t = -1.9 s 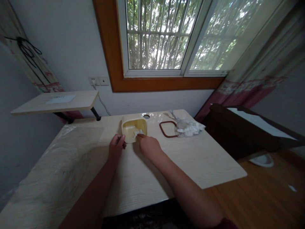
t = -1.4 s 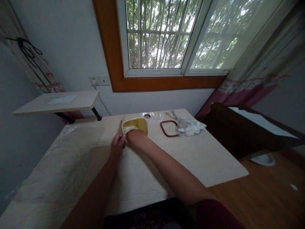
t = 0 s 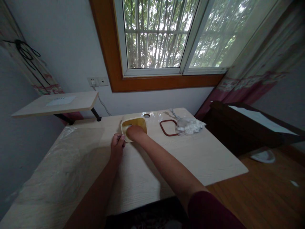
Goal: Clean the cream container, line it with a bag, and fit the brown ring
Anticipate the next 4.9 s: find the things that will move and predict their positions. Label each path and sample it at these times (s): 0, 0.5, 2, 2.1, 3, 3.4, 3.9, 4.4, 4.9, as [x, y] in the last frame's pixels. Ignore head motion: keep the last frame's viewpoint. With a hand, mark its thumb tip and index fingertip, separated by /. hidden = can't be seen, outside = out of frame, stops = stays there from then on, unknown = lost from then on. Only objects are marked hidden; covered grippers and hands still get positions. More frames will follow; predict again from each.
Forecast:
small white wipe: [129, 127] [124, 130] [134, 135] [138, 134] [139, 133] [135, 134] [136, 134] [138, 133] [136, 134]
left hand: [124, 135]/[122, 138] [124, 136]/[123, 130] [125, 136]/[123, 135] [125, 136]/[122, 137] [125, 135]/[124, 139] [127, 136]/[126, 140] [126, 136]/[123, 136] [118, 134]/[116, 137] [121, 134]/[121, 139]
right hand: [129, 132]/[130, 132] [126, 132]/[124, 129] [141, 143]/[137, 139] [144, 142]/[140, 137] [143, 139]/[140, 136] [139, 141]/[136, 139] [139, 142]/[137, 141] [141, 141]/[140, 140] [141, 142]/[138, 139]

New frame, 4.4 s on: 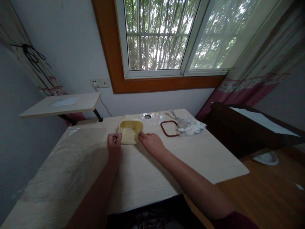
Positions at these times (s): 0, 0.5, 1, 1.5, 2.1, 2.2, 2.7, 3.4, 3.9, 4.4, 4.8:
small white wipe: [139, 133] [137, 135] [130, 138] [137, 134] [141, 133] [141, 133] [129, 140] [132, 142] [159, 134] [181, 127] [174, 131]
left hand: [120, 135]/[118, 137] [123, 134]/[123, 139] [126, 136]/[126, 140] [128, 136]/[127, 140] [127, 136]/[127, 140] [127, 136]/[127, 141] [127, 136]/[127, 140] [126, 136]/[126, 140] [122, 135]/[123, 139] stops
right hand: [142, 141]/[141, 141] [142, 143]/[139, 139] [132, 149]/[130, 139] [138, 146]/[136, 137] [141, 144]/[139, 135] [143, 143]/[140, 135] [132, 149]/[128, 138] [135, 144]/[133, 142] [165, 134]/[166, 133] [183, 127]/[181, 125] [179, 131]/[176, 130]

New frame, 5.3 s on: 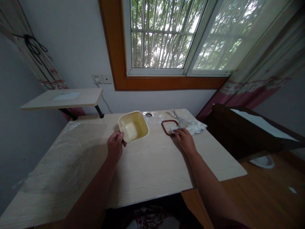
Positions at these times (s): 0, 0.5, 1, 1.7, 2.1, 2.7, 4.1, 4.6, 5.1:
clear plastic bag: [61, 163] [61, 163] [61, 163] [61, 163] [66, 156] [75, 153] [90, 145] [93, 153] [95, 158]
left hand: [123, 133]/[121, 138] [124, 130]/[123, 136] [125, 122]/[123, 128] [107, 136]/[105, 134] [95, 145]/[95, 143] [96, 142]/[96, 143] [84, 139]/[83, 135] [86, 142]/[86, 140] [88, 142]/[88, 141]
right hand: [175, 133]/[173, 131] [172, 134]/[170, 132] [173, 134]/[170, 133] [175, 133]/[172, 132] [175, 134]/[172, 133] [175, 134]/[172, 133] [159, 134]/[156, 129] [118, 133]/[119, 133] [119, 136]/[123, 136]

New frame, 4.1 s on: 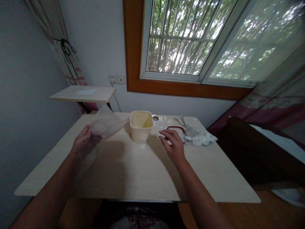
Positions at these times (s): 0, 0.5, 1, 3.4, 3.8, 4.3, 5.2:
clear plastic bag: [98, 135] [100, 141] [100, 145] [104, 154] [107, 156] [109, 153] [108, 163]
left hand: [94, 130]/[93, 127] [95, 134]/[95, 132] [97, 133]/[96, 133] [123, 140]/[123, 137] [126, 140]/[126, 139] [124, 138]/[125, 137] [128, 140]/[126, 143]
right hand: [162, 137]/[159, 132] [123, 130]/[124, 130] [123, 133]/[127, 133] [127, 138]/[127, 134] [128, 138]/[125, 137] [130, 139]/[127, 138] [129, 149]/[125, 146]

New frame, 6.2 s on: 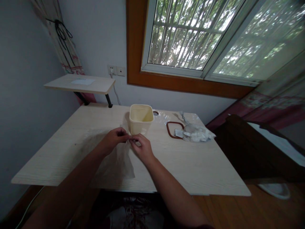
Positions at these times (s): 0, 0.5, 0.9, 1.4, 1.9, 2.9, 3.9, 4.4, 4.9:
clear plastic bag: [110, 157] [110, 157] [114, 157] [113, 159] [118, 157] [122, 157] [119, 154] [108, 147] [99, 132]
left hand: [132, 137]/[126, 137] [134, 134]/[129, 132] [132, 129]/[133, 130] [136, 136]/[137, 133] [134, 135]/[135, 136] [135, 136]/[135, 131] [105, 134]/[104, 131] [82, 125]/[77, 127] unknown
right hand: [130, 142]/[130, 141] [130, 143]/[131, 137] [135, 136]/[135, 135] [139, 135]/[138, 134] [139, 135]/[138, 136] [141, 134]/[141, 133] [142, 133]/[141, 133] [153, 129]/[152, 128] [142, 137]/[139, 135]

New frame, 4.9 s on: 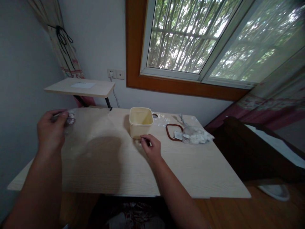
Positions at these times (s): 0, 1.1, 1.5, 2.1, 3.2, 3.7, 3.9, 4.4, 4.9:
clear plastic bag: [99, 135] [121, 140] [120, 137] [123, 143] [137, 124] [158, 110] [158, 106] [148, 104] [142, 112]
right hand: [142, 140]/[139, 138] [130, 141]/[127, 147] [132, 141]/[131, 146] [132, 144]/[129, 141] [160, 130]/[157, 127] [176, 110]/[174, 106] [179, 107]/[179, 101] [162, 104]/[165, 92] [154, 108]/[155, 100]

